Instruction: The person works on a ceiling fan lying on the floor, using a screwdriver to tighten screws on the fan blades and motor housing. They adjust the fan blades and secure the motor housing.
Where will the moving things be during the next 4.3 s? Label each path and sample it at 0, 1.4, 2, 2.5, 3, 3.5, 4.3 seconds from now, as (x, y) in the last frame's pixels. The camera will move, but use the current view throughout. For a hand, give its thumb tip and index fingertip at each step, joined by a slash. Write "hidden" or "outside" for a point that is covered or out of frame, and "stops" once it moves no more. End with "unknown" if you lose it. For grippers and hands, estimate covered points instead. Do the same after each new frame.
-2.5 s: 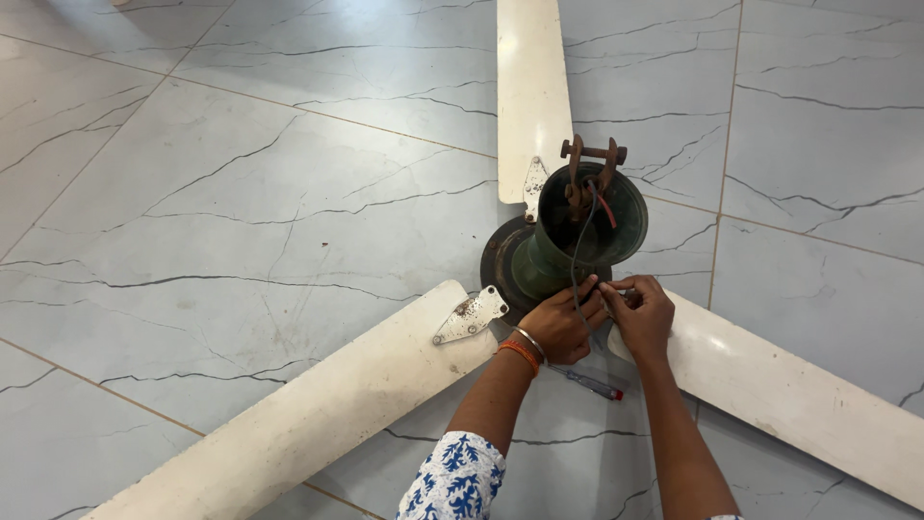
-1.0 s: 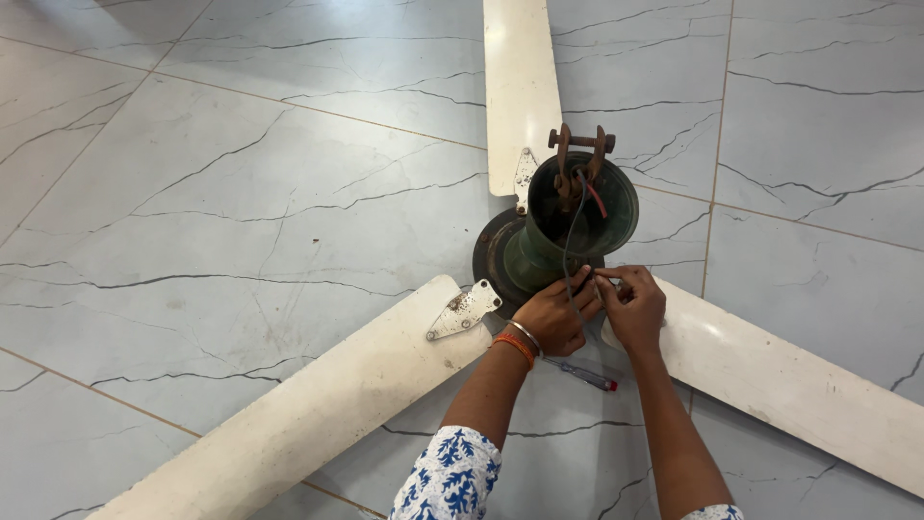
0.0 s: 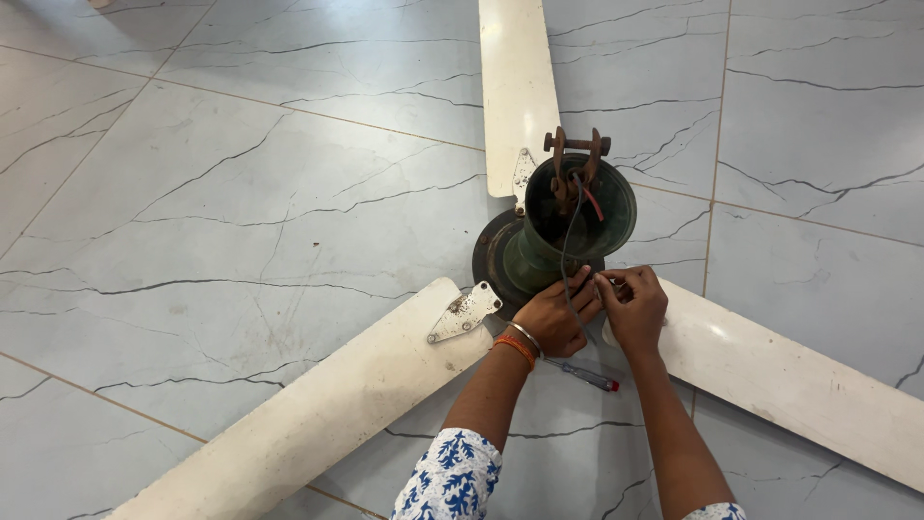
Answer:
left hand: (580, 330)/(598, 295) (578, 331)/(592, 297) (574, 340)/(591, 303) (573, 336)/(589, 300) (577, 339)/(594, 289) (575, 341)/(594, 301) (564, 350)/(589, 298)
right hand: (596, 278)/(604, 273) (594, 272)/(604, 280) (608, 293)/(608, 280) (596, 277)/(601, 272) (599, 274)/(608, 284) (601, 278)/(607, 273) (603, 297)/(605, 285)

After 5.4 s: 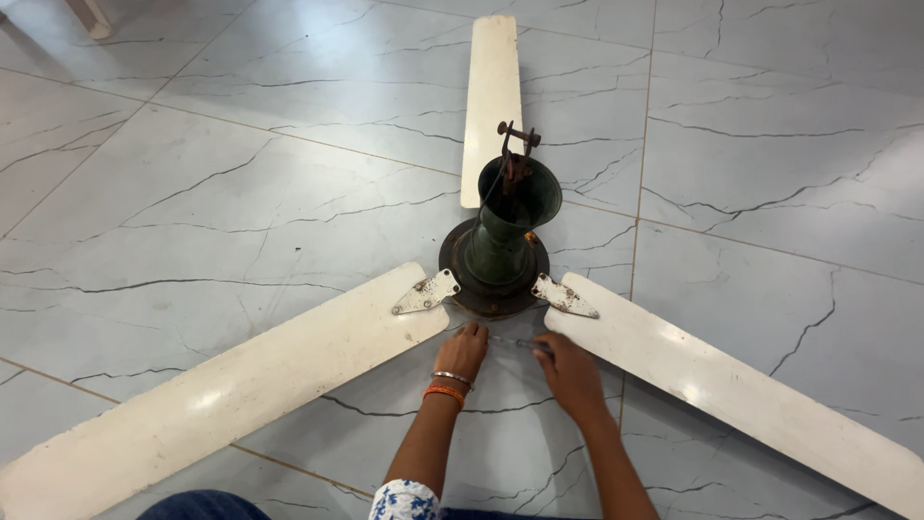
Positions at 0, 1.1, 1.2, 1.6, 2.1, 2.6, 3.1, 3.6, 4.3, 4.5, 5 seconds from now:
screwdriver with red cap: (525, 344) (576, 270) (577, 270) (576, 274) (565, 268) (563, 265) (584, 280) (525, 348) (514, 369) stops
small metal screw: hidden hidden hidden hidden hidden hidden hidden hidden (531, 319) (535, 322) (550, 303)
left hand: (481, 340)/(481, 337) (467, 269)/(467, 237) (467, 268)/(468, 235) (467, 267)/(468, 233) (470, 268)/(471, 234) (470, 272)/(468, 237) (468, 281)/(468, 241) (474, 299)/(474, 288) (527, 315)/(526, 316) (530, 320)/(533, 313) (513, 310)/(464, 237)
right hand: (536, 351)/(539, 342) (574, 266)/(583, 251) (573, 267)/(582, 250) (572, 267)/(583, 250) (561, 261)/(565, 237) (548, 256)/(562, 249) (576, 260)/(586, 273) (522, 347)/(531, 346) (532, 327)/(536, 317) (539, 326)/(543, 315) (552, 307)/(557, 299)

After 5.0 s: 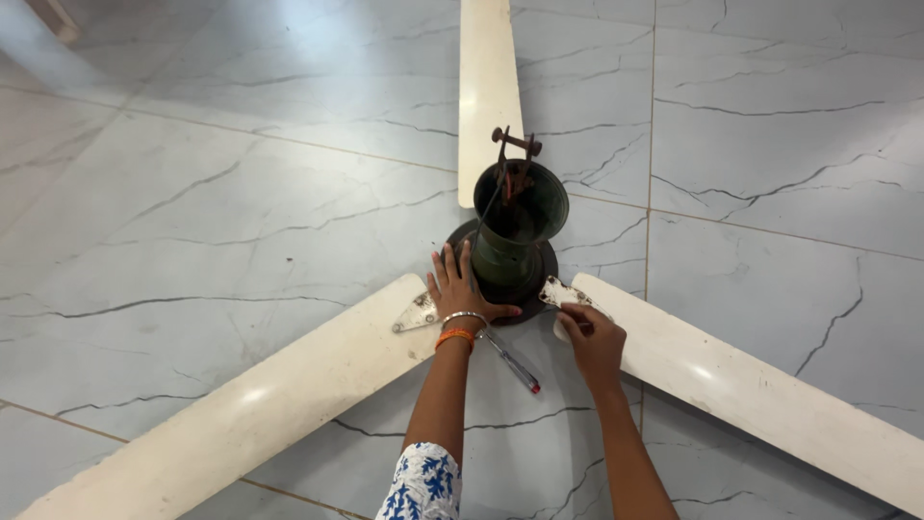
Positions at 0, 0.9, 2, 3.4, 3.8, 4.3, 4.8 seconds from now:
small metal screw: (559, 308) (546, 285) (541, 291) stops
right hand: (561, 313)/(566, 303) (550, 286)/(549, 277) (539, 295)/(550, 290) (536, 298)/(550, 283) (539, 295)/(547, 278) (540, 293)/(546, 286) (545, 295)/(547, 287)

